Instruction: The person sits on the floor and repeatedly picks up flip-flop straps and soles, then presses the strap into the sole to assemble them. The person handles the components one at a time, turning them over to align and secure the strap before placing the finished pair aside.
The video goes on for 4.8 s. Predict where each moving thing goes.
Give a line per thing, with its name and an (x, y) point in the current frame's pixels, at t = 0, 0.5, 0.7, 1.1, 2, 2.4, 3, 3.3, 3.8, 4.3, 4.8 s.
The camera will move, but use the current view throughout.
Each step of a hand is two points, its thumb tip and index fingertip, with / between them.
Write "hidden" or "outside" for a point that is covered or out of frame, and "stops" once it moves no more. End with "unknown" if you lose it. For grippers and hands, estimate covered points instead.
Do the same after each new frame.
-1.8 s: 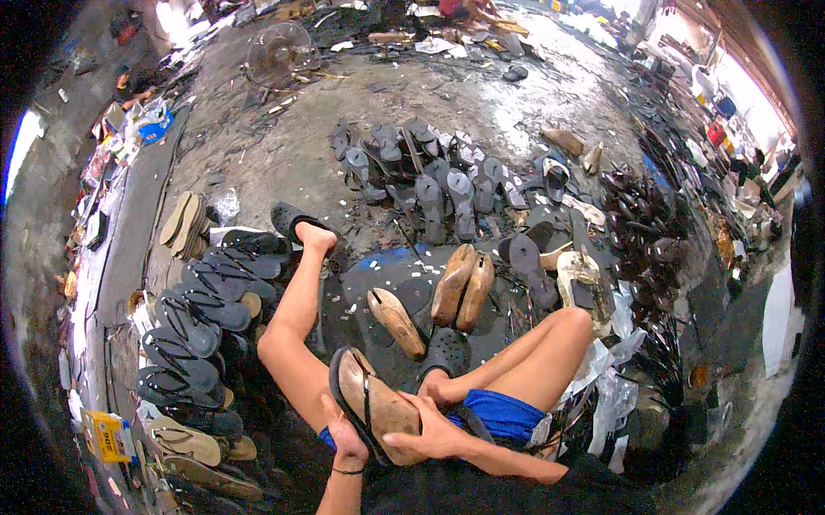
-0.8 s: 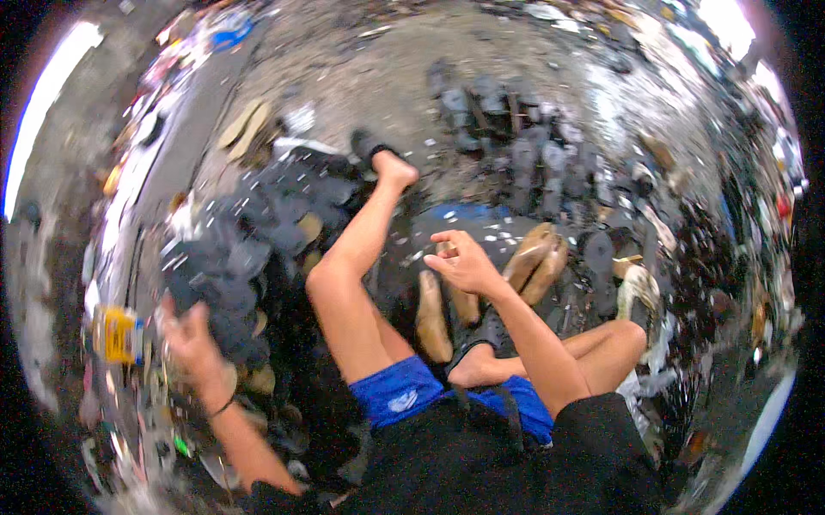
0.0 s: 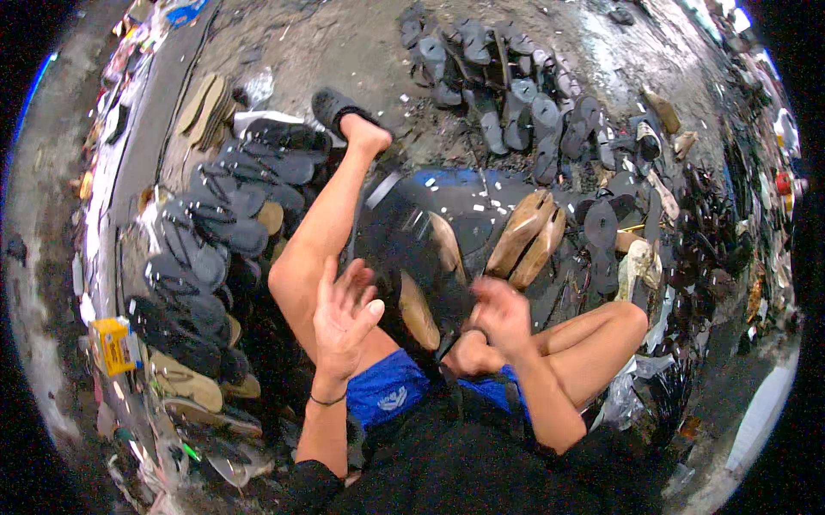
black flip-flop with white sticker: (410, 251) (412, 448) (413, 448) (347, 395) (370, 356) (362, 374) (369, 345) (391, 359) (409, 409) (471, 435) (490, 420)
wooden shoe last: (416, 312) (416, 312) (416, 312) (416, 312) (411, 393) (374, 355) (380, 318) (373, 342) (356, 396) (500, 430) (510, 429)
left hand: (370, 303)/(345, 266) (413, 472)/(420, 434) (412, 470)/(416, 441) (370, 394)/(352, 380) (343, 342)/(373, 320) (339, 354)/(390, 330) (371, 333)/(378, 309) (345, 329)/(372, 312) (374, 381)/(364, 330) (436, 430)/(431, 423) (442, 460)/(462, 443)
right hand: (474, 308)/(476, 282) (452, 462)/(425, 439) (457, 460)/(432, 443) (405, 338)/(410, 305) (431, 430)/(445, 385) (385, 394)/(403, 355) (398, 388)/(422, 332) (397, 398)/(403, 351) (410, 421)/(393, 417) (513, 454)/(471, 408) (516, 481)/(477, 424)

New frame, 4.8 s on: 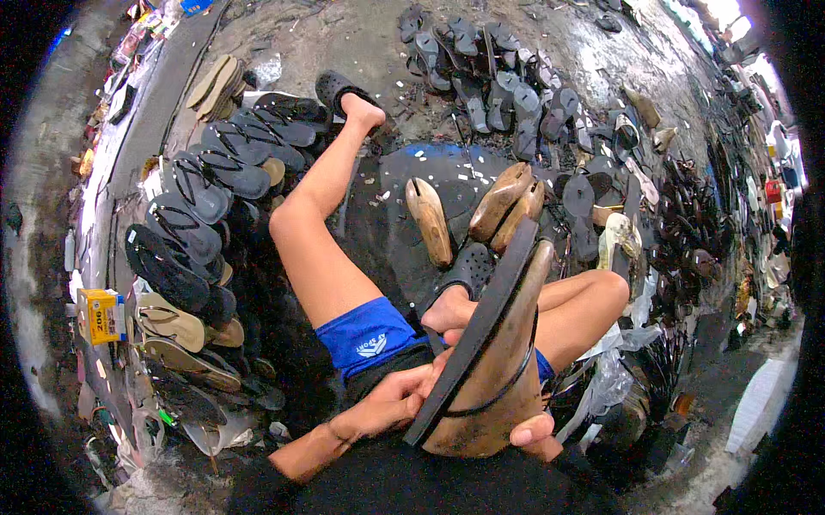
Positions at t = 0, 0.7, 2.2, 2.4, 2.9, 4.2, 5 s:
black flip-flop with white sticker: (474, 332) (305, 257) hidden hidden (163, 309) stops
black flip-flop with round sticker: hidden hidden (365, 281) (405, 366) (400, 381) (352, 293) (357, 246)
wooden shoe last: (496, 367) (418, 306) (365, 231) stops
wooden shoe last: (499, 201) (499, 201) (499, 201) (499, 201) (499, 201) (384, 324) (363, 238)
left hand: (426, 391)/(446, 382) (267, 237)/(323, 224) (365, 278)/(356, 247) (394, 370)/(395, 340) (393, 402)/(397, 383) (323, 304)/(368, 284) (376, 265)/(357, 230)
right hand: (508, 404)/(461, 349) (424, 316)/(427, 293) (418, 333)/(412, 295) (444, 372)/(438, 324) (433, 408)/(418, 381) (407, 375)/(416, 319) (382, 322)/(413, 254)

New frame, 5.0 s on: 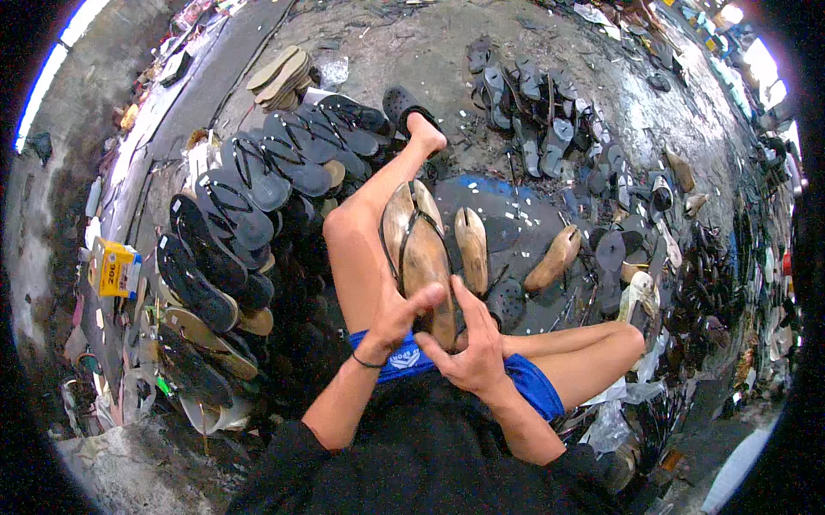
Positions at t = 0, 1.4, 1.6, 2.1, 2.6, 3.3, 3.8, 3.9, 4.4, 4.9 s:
black flip-flop with round sticker: (415, 264) (410, 276) (486, 332) (493, 366) (487, 307) (413, 274) (432, 299) (442, 307) (158, 325) (187, 345)
wooden shoe last: (420, 257) (427, 278) (507, 362) (520, 398) (487, 350) (445, 289) (496, 270) (498, 271) (508, 275) (508, 275)
left hand: (434, 286)/(413, 249) (484, 378)/(410, 271) (461, 350)/(452, 316) (449, 412)/(441, 429) (440, 364)/(438, 320) (395, 253)/(431, 246) (405, 260)/(463, 262) (421, 269)/(480, 277) (163, 334)/(144, 327) (251, 308)/(219, 290)
right hand: (424, 340)/(468, 281) (442, 409)/(455, 316) (542, 396)/(492, 326) (552, 440)/(506, 379) (467, 372)/(483, 314) (457, 338)/(485, 295) (507, 271)/(519, 244) (502, 265)/(505, 234) (469, 215)/(476, 200) (524, 177)/(534, 177)

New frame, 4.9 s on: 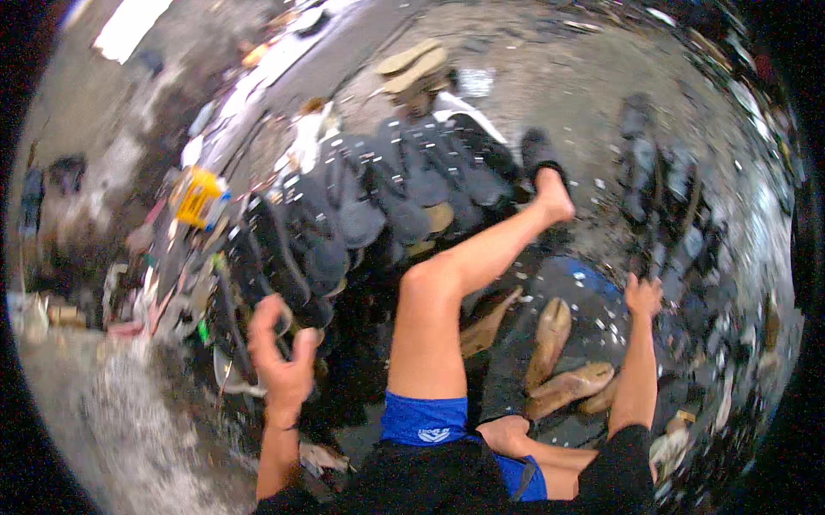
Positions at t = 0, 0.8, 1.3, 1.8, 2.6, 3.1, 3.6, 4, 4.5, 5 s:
dark gray flip-flop: hidden (438, 492) (424, 492) (419, 478) (460, 401) (463, 367) (443, 395) (478, 362) (457, 397) (455, 455)
wooden shoe last: (601, 398) (601, 398) (601, 398) (601, 398) (615, 384) (462, 458) (447, 398) (481, 376) (444, 443) (423, 475)
left hand: (303, 336)/(276, 309) (423, 502)/(458, 488) (407, 501)/(435, 489) (403, 489)/(427, 486) (473, 418)/(492, 383) (439, 358)/(484, 360) (419, 359)/(480, 365) (464, 365)/(481, 340) (405, 413)/(472, 375) (347, 492)/(432, 447)
right hand: (633, 277)/(643, 279) outside/(463, 495) outside/(432, 506) (433, 512)/(426, 490) (602, 383)/(617, 385) (455, 492)/(484, 457) (435, 441)/(477, 416) (453, 424)/(504, 404) (425, 471)/(502, 444) (455, 486)/(440, 483)

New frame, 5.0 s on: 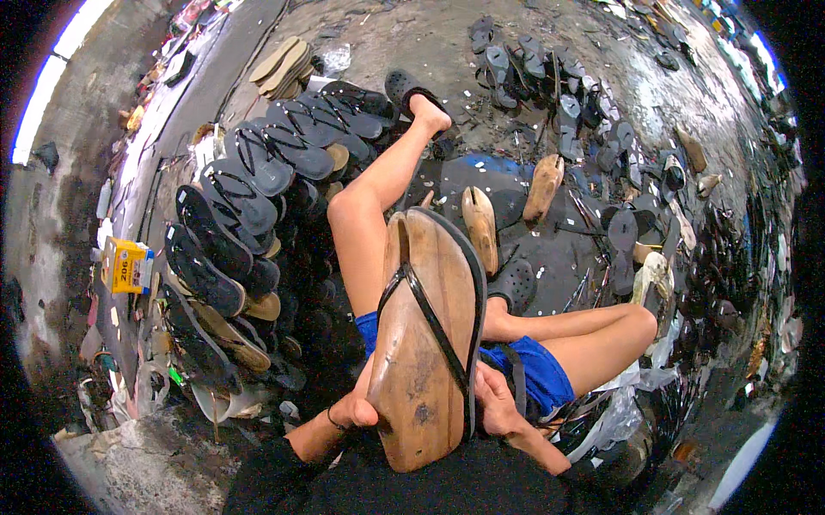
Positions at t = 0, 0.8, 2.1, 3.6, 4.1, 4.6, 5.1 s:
dark gray flip-flop: (445, 328) (440, 316) (491, 346) (439, 236) (474, 269) (292, 118) (296, 133)
wooden shoe last: (420, 341) (411, 341) (515, 374) (491, 296) (574, 221) stops
left hand: (360, 409)/(420, 337) (369, 408)/(408, 310) (455, 386)/(458, 406) (416, 190)/(446, 185) (469, 228)/(506, 234) (296, 117)/(261, 111) (285, 121)/(259, 100)
right hand: (467, 369)/(452, 378) (442, 387)/(418, 377) (547, 414)/(516, 366) (514, 336)/(530, 293) (509, 229)/(516, 198) (475, 212)/(481, 195) (495, 142)/(507, 131)

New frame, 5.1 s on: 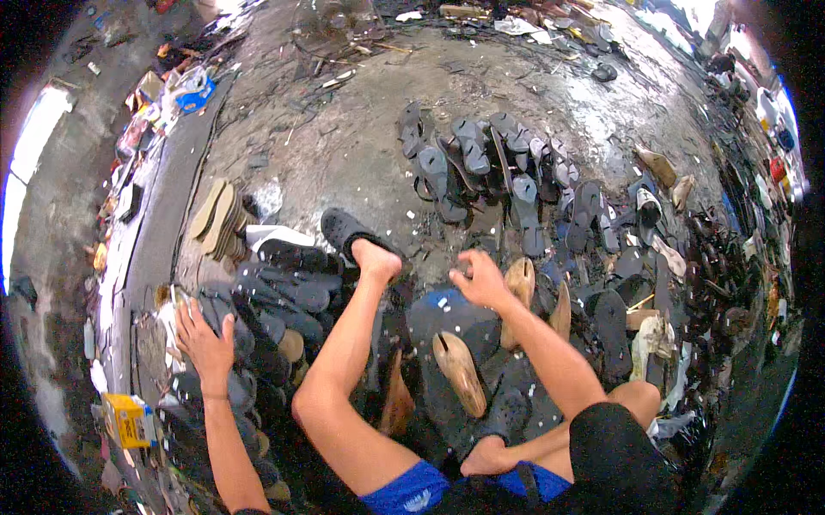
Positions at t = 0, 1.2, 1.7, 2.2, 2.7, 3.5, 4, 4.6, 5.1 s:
black square-toed flip-flop: (411, 129) (411, 129) (404, 130) (537, 308) outside (421, 505) (411, 459) (395, 470) (381, 461)
wooden shoe last: (559, 315) (559, 315) (559, 315) (559, 315) (559, 315) (559, 318) (529, 418) (422, 495) (398, 437)
gray flip-flop: hidden (521, 148) (539, 153) hidden hidden hidden hidden hidden hidden
left hand: (228, 317)/(195, 298) (428, 188)/(415, 180) (403, 154)/(396, 154) (485, 382)/(485, 350) outside (418, 499)/(415, 480) (397, 444)/(429, 426) (365, 466)/(416, 441) (367, 440)/(398, 416)
right hand: (453, 274)/(463, 254) (512, 174)/(539, 141) (550, 173)/(554, 154) (569, 279)/(566, 262) outside (525, 362)/(549, 334) (563, 462)/(523, 448) outside/(451, 493) (414, 497)/(433, 468)

